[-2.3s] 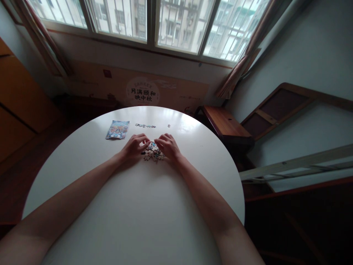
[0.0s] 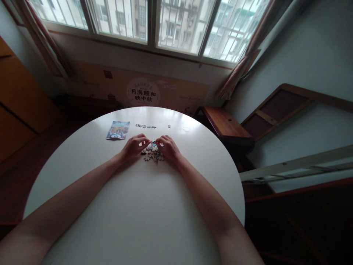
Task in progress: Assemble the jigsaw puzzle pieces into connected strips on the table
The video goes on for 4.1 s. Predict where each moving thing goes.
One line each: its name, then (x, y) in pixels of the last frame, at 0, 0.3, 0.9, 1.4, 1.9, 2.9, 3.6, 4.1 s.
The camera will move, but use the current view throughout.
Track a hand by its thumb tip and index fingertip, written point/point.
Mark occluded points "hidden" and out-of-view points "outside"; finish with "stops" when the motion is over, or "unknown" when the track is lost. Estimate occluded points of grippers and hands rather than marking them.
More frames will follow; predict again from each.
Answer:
small jigsaw puzzle piece: (153, 142) (153, 141) (153, 142) (170, 135) (172, 136) (174, 132) (172, 127) (172, 127)
right hand: (156, 144)/(155, 144) (156, 143)/(155, 144) (156, 143)/(155, 144) (172, 136)/(171, 138) (173, 137)/(173, 139) (168, 138)/(172, 135) (165, 133)/(172, 127) (165, 134)/(173, 127)

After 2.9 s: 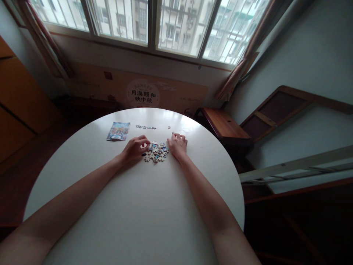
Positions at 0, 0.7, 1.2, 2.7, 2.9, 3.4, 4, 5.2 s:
small jigsaw puzzle piece: hidden hidden hidden hidden hidden hidden (163, 146) (154, 144)
right hand: (168, 139)/(171, 136) (165, 134)/(172, 128) (165, 135)/(172, 128) (168, 133)/(172, 128) (174, 131)/(174, 128) (170, 139)/(167, 138) (164, 146)/(166, 146) (158, 143)/(157, 143)

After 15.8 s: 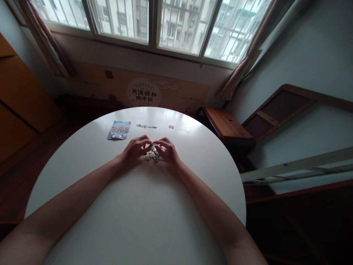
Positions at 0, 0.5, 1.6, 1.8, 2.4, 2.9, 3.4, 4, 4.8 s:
small jigsaw puzzle piece: (153, 144) (153, 145) (154, 144) (154, 144) (155, 144) (176, 140) (175, 139) (176, 129) (175, 128)
right hand: (156, 147)/(153, 143) (155, 148)/(152, 146) (157, 146)/(155, 147) (157, 146)/(155, 146) (158, 145)/(156, 146) (179, 139)/(177, 139) (174, 141)/(173, 141) (171, 134)/(176, 129) (170, 134)/(175, 128)

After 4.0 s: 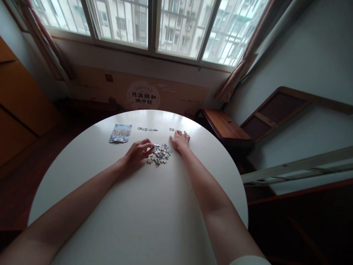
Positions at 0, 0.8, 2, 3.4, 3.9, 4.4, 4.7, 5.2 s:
right hand: (171, 136)/(176, 131) (171, 136)/(175, 131) (171, 149)/(167, 148) (163, 154)/(164, 153) (163, 154)/(163, 152) (162, 152)/(160, 149) stops

